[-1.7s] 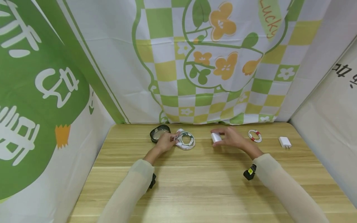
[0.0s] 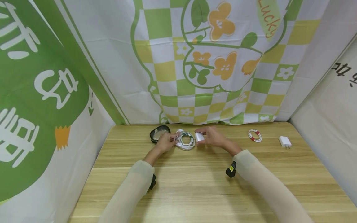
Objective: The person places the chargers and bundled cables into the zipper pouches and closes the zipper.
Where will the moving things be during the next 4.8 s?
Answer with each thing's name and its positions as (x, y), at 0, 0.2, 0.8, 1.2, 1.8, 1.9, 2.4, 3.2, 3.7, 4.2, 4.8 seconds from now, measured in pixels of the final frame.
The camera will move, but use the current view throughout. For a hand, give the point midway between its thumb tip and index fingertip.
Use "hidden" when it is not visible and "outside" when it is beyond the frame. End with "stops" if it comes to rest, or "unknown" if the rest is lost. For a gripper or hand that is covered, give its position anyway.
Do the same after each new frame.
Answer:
white charger: (199, 136) (198, 137) (193, 137) (190, 137) (188, 137) stops
right hand: (190, 137) (189, 137) (184, 139) (181, 138) (178, 138) (177, 138) (179, 137) (182, 137) stops

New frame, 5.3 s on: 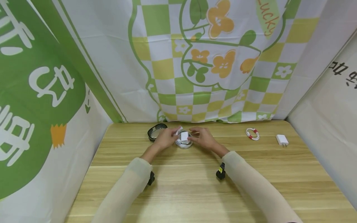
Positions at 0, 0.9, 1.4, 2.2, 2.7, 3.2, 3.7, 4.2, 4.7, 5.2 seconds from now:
white zipper pouch with clear lid: (184, 139) (185, 139) (184, 139) (184, 139) (185, 139) (187, 140) (189, 140) stops
left hand: (175, 130) (178, 128) (179, 130) (178, 133) (178, 134) (178, 137) (179, 141) (181, 135) stops
right hand: (184, 133) (186, 131) (183, 132) (185, 134) (185, 134) (185, 133) (186, 131) (189, 132) (191, 136) (191, 135)

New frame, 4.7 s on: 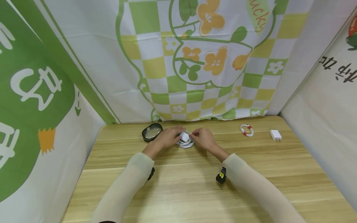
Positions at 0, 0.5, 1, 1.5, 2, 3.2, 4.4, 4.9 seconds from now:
right hand: (186, 135) (186, 134) (185, 131) (186, 131) (190, 134) (187, 145) stops

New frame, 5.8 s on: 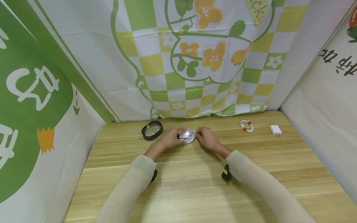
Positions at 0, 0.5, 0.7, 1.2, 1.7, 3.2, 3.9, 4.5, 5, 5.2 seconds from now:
right hand: (190, 134) (191, 134) (190, 135) (186, 140) (185, 141) (189, 130) (189, 131) (187, 138) stops

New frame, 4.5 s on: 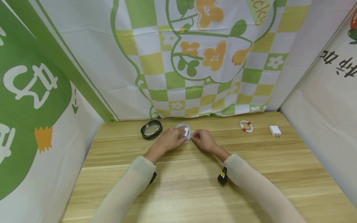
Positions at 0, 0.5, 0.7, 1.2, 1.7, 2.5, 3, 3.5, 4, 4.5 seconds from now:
right hand: (186, 137) (185, 139) (185, 139) (188, 135) (190, 130) (190, 129) (192, 132) (189, 137) (187, 140) (191, 136)

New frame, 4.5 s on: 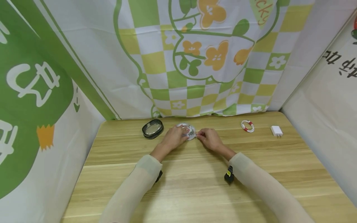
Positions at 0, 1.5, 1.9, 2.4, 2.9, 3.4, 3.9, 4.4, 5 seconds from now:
left hand: (185, 133) (184, 132) (185, 130) (186, 129) (185, 129) (183, 129) (173, 127) (163, 127) (155, 125)
right hand: (192, 136) (191, 129) (192, 127) (192, 126) (193, 125) (197, 125) (201, 125) (207, 124) (220, 123)

